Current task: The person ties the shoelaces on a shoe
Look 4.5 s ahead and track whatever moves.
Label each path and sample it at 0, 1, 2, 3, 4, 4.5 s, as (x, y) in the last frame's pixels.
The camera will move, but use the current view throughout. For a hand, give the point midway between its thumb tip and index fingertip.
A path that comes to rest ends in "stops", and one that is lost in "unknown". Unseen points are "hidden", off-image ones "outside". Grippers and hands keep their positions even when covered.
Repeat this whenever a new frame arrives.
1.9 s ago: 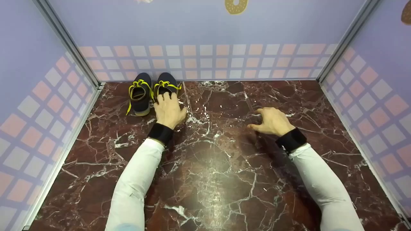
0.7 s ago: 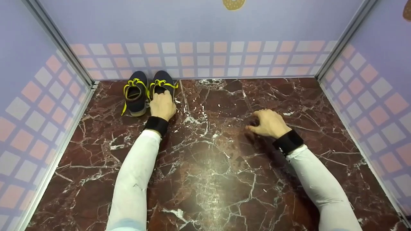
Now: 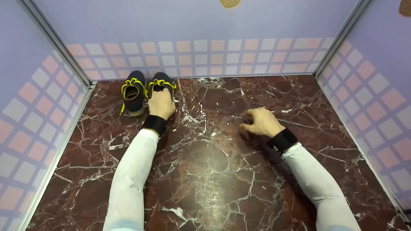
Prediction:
dark sneaker with yellow laces: (161, 90) (173, 94) (208, 105) (222, 121) (226, 130) (227, 133)
yellow shoelace: (161, 83) (172, 85) (208, 96) (221, 115) (224, 121) (226, 122)
left hand: (166, 95) (180, 97) (214, 114) (233, 137) (232, 136) (215, 127)
right hand: (241, 118) (236, 118) (227, 113) (229, 117) (232, 121) (234, 124)

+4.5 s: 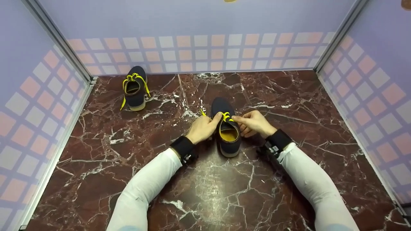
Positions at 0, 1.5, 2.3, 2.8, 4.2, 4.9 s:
yellow shoelace: (225, 117) (227, 117) (226, 114) (225, 112) (230, 106) (229, 105)
left hand: (215, 122) (222, 111) (220, 108) (220, 103) (229, 102) (230, 106)
right hand: (233, 119) (234, 114) (232, 104) (229, 103) (230, 93) (225, 93)

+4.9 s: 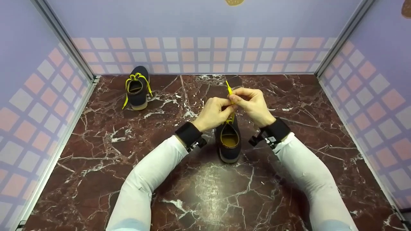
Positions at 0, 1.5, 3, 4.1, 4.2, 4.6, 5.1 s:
yellow shoelace: (231, 107) (228, 109) (229, 109) (228, 114) (228, 115) (227, 117) (227, 119)
left hand: (232, 108) (230, 103) (222, 91) (209, 93) (208, 94) (204, 95) (199, 97)
right hand: (227, 94) (227, 110) (234, 90) (249, 90) (250, 90) (255, 92) (259, 96)

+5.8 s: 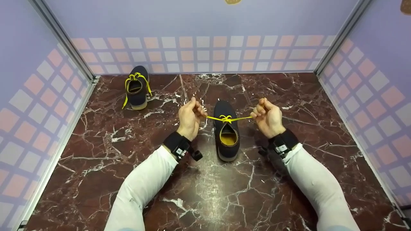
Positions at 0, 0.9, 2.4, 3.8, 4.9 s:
left hand: (194, 99) (195, 100) (219, 124) (224, 115) (225, 115)
right hand: (261, 99) (255, 103) (234, 121) (234, 126) (231, 100)

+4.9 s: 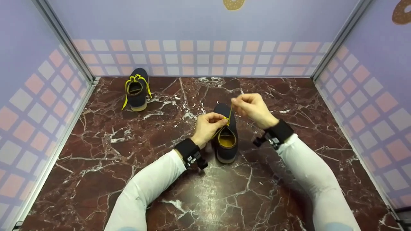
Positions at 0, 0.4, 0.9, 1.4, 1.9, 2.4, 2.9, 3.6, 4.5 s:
left hand: (225, 117) (224, 117) (224, 117) (223, 117) (217, 115) (215, 117) (217, 118) (229, 120) (222, 120)
right hand: (230, 103) (212, 103) (217, 104) (222, 116) stops

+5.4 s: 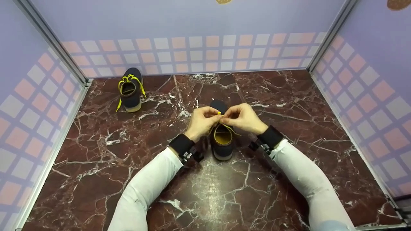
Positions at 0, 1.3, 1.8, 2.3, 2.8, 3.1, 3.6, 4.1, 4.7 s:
left hand: (219, 113) (220, 115) (216, 116) (217, 117) (216, 118) (216, 117) (214, 116) (214, 113) (209, 115)

